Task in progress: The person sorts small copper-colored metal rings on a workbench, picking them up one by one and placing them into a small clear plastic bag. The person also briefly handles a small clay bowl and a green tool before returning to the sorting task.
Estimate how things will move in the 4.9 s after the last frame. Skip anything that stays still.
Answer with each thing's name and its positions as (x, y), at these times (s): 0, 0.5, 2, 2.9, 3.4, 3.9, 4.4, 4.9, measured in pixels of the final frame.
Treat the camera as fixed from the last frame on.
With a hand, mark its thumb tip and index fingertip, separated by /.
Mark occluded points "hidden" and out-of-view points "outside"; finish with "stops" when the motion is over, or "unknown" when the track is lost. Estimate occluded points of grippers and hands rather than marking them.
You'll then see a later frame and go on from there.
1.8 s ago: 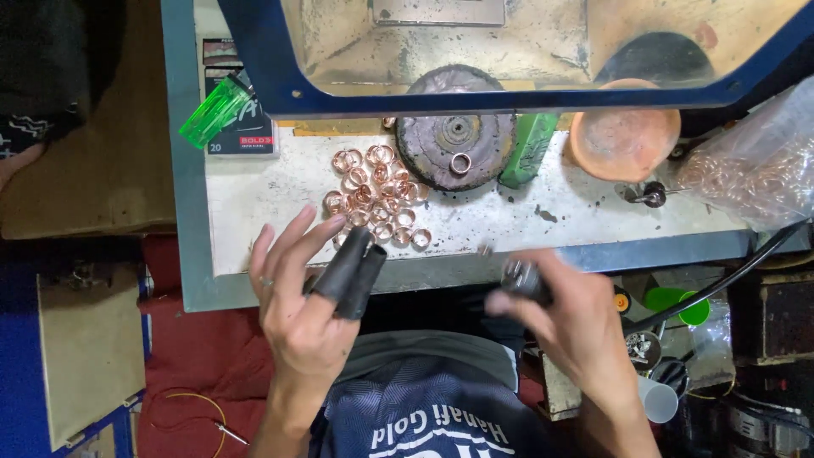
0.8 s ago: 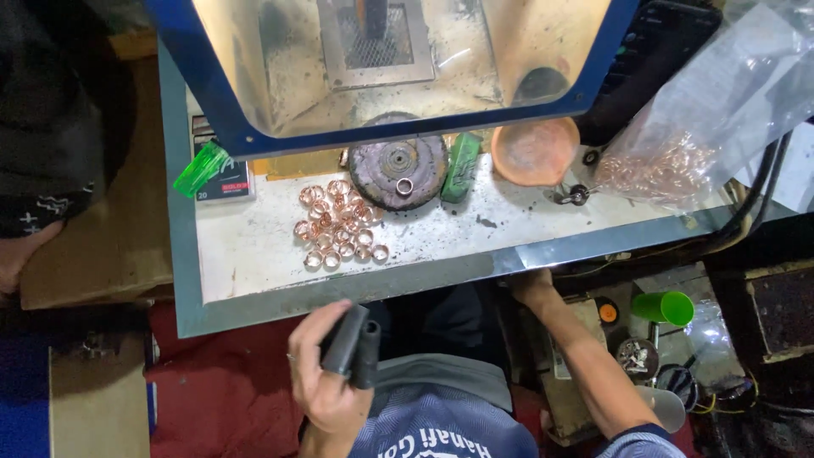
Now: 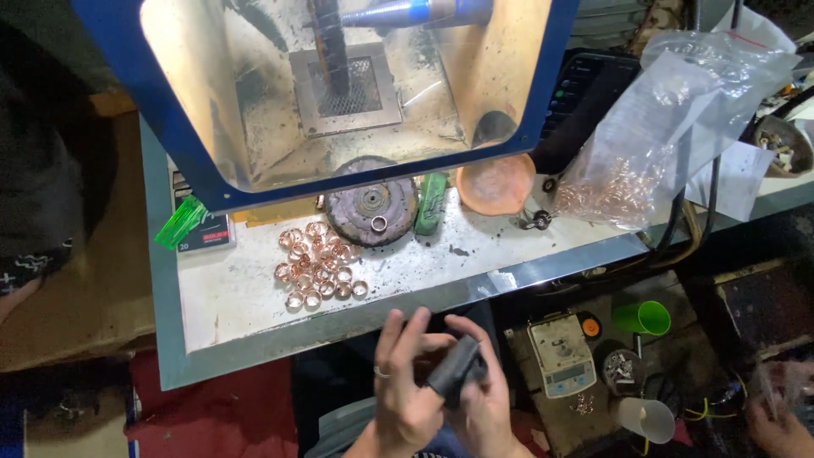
round gray polishing wheel: (371, 201) (371, 201) (371, 201) (371, 201) (376, 197) (380, 187) (388, 179) (372, 133)
black rubber finger guards: (457, 368) (571, 310) (533, 212) (526, 219) stops
left hand: (437, 372)/(418, 322) (463, 378)/(473, 357) (237, 343)/(228, 321) (316, 274)/(307, 234) (365, 170)/(364, 144) (361, 164)/(347, 124) (350, 167)/(343, 133) (313, 156)/(320, 115)
right hand: (467, 388)/(448, 322) (546, 291)/(546, 287) (515, 221)/(552, 175) (488, 248)/(501, 221) (417, 231)/(414, 215) (415, 225)/(426, 216) (413, 204)/(425, 178) (406, 152)/(386, 140)

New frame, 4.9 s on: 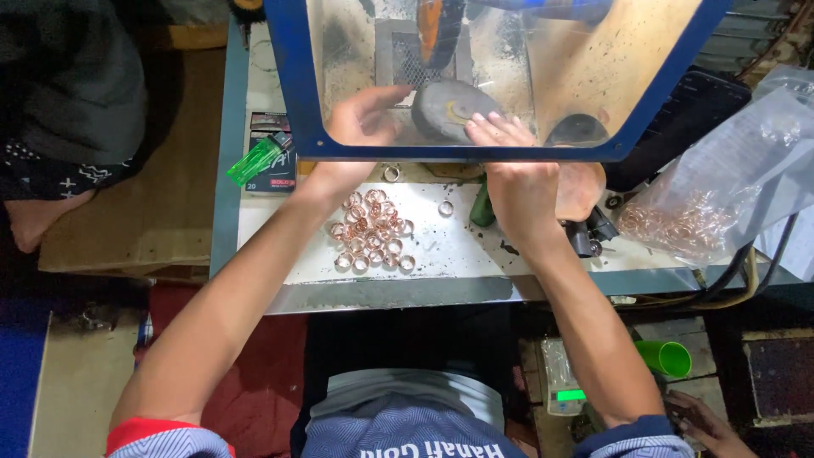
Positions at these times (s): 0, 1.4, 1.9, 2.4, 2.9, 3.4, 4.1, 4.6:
round gray polishing wheel: (458, 114) (497, 129) (501, 127) (492, 137) stops
green polishing compound bar: (483, 206) (512, 182) (495, 176) stops
small clear plastic bag: hidden hidden (802, 437) (802, 437) (805, 350) (807, 309) (600, 210) (555, 249)
left hand: (394, 125)/(410, 86) (477, 212)/(483, 194) (480, 181)/(468, 166) (435, 166)/(435, 165) (444, 195)/(420, 144) (440, 197)/(405, 178) (426, 196)/(405, 190) (495, 300)/(511, 285)
right hand: (486, 140)/(470, 124) (531, 162)/(519, 145) (519, 155)/(516, 137) (506, 213)/(522, 165) (801, 398)/outside (760, 321)/(772, 306) (594, 244)/(602, 239) (563, 286)/(554, 292)

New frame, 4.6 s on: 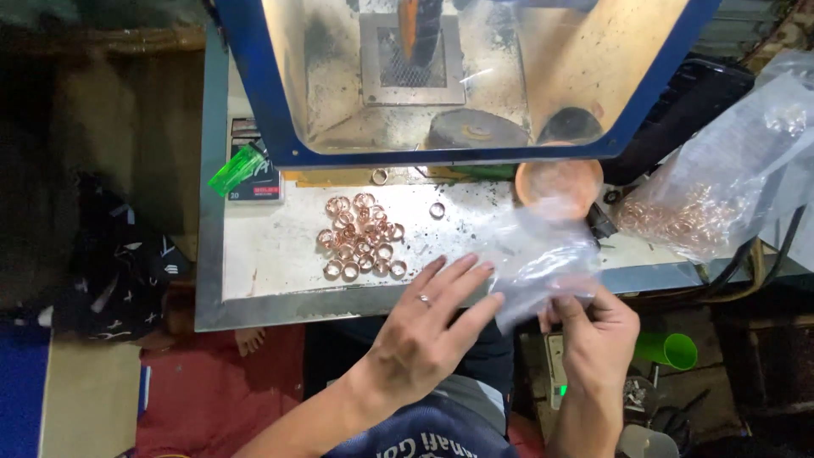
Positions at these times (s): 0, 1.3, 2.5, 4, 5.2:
small clear plastic bag: (534, 265) (419, 329) (483, 322) (288, 239) (281, 230)
copper-colored ring: (438, 211) (438, 211) (438, 211) (438, 211) (437, 229)
left hand: (484, 308)/(498, 294) (417, 306)/(437, 272) (472, 311)/(503, 304) (323, 252)/(282, 188) (324, 234)/(263, 174)
right hand: (556, 289)/(548, 294) (446, 350)/(433, 338) (491, 345)/(492, 363) (464, 239)/(463, 218) (438, 233)/(433, 227)

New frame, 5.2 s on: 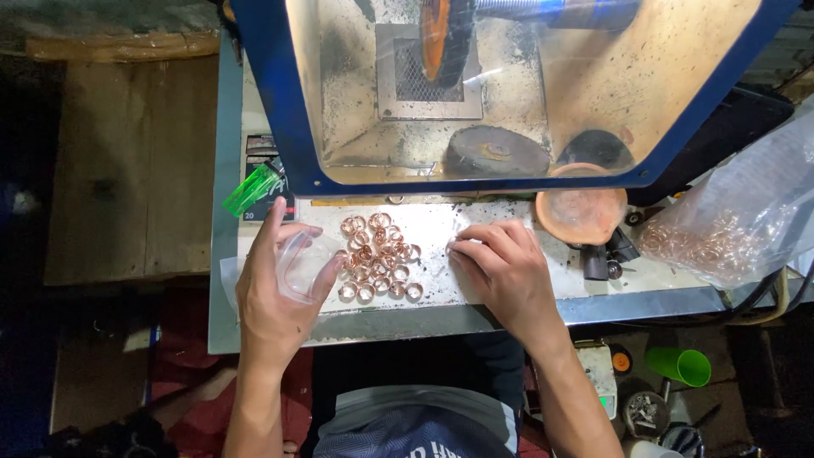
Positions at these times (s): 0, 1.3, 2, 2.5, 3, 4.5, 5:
copper-colored ring: (453, 248) (404, 246) (404, 253) (403, 254) hidden hidden hidden
right hand: (454, 253)/(450, 247) (407, 259)/(405, 235) (431, 270)/(420, 262) (420, 279)/(399, 274) (457, 268)/(455, 263) (453, 241)/(451, 225) (405, 202)/(405, 204)

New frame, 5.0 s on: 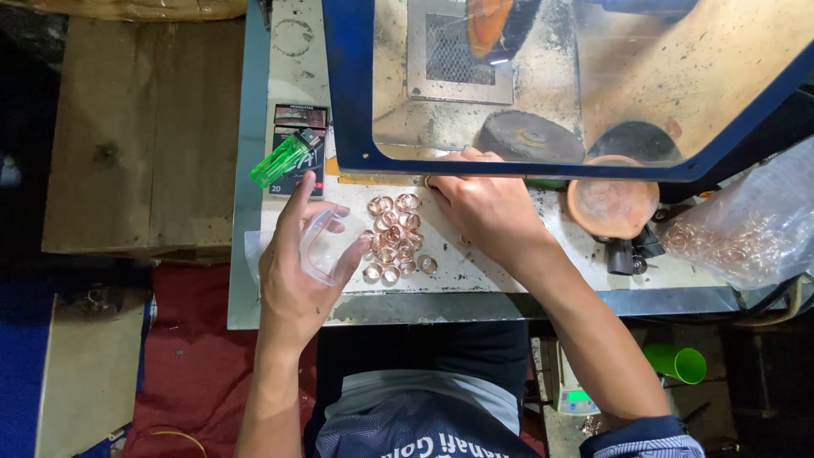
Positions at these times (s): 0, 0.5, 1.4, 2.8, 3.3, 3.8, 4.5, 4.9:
copper-colored ring: (429, 183) (406, 200) stops
copper-colored ring: (427, 265) (427, 265) (427, 265) (429, 264) (426, 261) (469, 237) hidden hidden
right hand: (436, 185)/(436, 187) (412, 212)/(415, 207) (442, 210)/(441, 203) (429, 266)/(430, 256) (427, 260)/(427, 256) (475, 250)/(476, 239) (463, 233)/(452, 228) (489, 232)/(469, 223)

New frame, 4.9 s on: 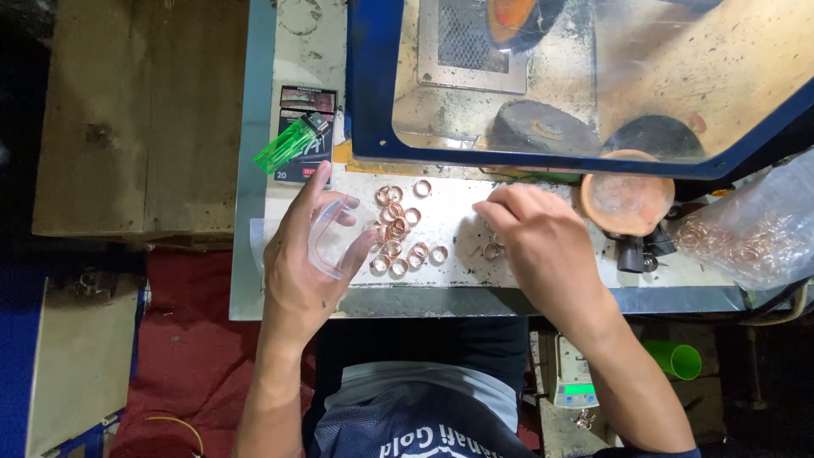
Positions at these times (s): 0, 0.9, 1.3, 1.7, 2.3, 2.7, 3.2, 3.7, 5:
copper-colored ring: (422, 188) (422, 188) (422, 188) (422, 188) (465, 221) hidden hidden hidden hidden
right hand: (499, 226)/(479, 216) (464, 253)/(464, 241) (417, 273)/(415, 272) (441, 232)/(438, 221) (478, 227)/(491, 221) (400, 204)/(393, 201) (474, 207)/(468, 189) (414, 235)/(404, 218) (457, 230)/(439, 215)

